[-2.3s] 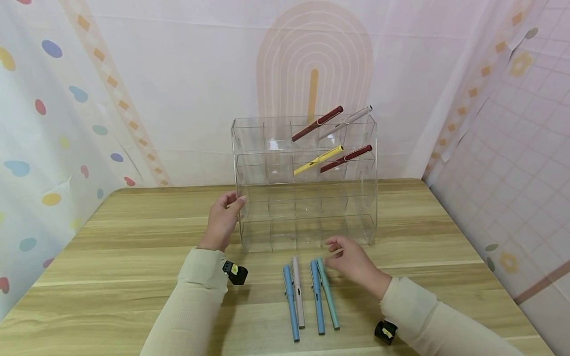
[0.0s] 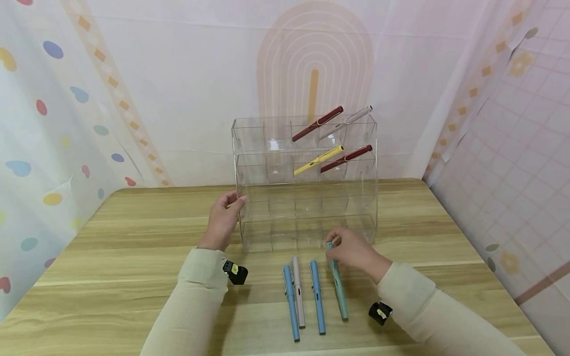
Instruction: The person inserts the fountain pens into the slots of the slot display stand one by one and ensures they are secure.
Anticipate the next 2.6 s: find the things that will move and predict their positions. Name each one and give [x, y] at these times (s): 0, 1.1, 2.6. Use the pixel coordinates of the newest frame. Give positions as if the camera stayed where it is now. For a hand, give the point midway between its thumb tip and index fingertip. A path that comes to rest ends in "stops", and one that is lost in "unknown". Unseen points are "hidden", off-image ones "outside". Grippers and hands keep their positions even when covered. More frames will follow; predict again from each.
mint green fountain pen: [338, 282] [336, 221] [335, 183]
right hand: [314, 247] [334, 193] [342, 174]

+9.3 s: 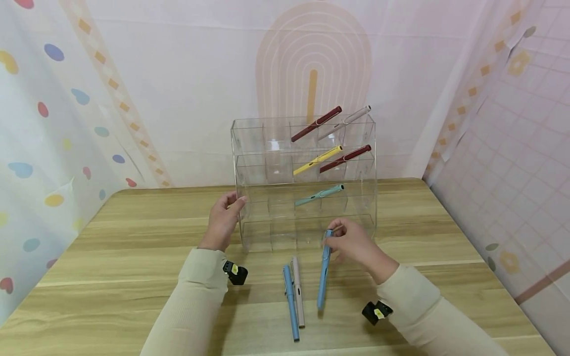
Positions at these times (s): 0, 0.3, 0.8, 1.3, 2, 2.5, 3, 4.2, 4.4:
blue fountain pen: [325, 270] [331, 254] [348, 225] [369, 199] [378, 183] [366, 184] [356, 188] [346, 193] [346, 193]
right hand: [313, 235] [325, 223] [349, 201] [377, 182] [387, 172] [375, 176] [363, 181] [349, 186] [349, 186]

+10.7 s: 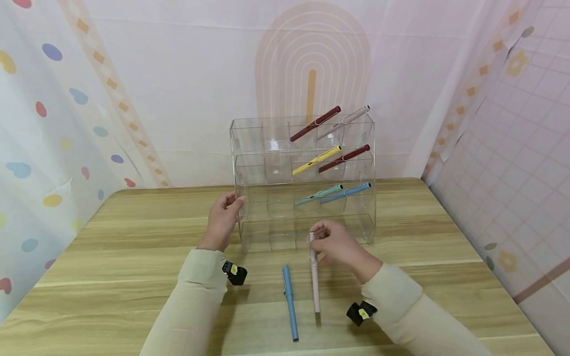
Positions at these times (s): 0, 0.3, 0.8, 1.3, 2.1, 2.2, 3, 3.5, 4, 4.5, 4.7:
pale pink fountain pen: [315, 273] [320, 262] [325, 244] [330, 224] [328, 213] [327, 214] [321, 221] [320, 224] [320, 226] stops
right hand: [297, 238] [305, 227] [320, 213] [332, 204] [333, 201] [331, 203] [322, 212] [320, 215] [321, 219] stops

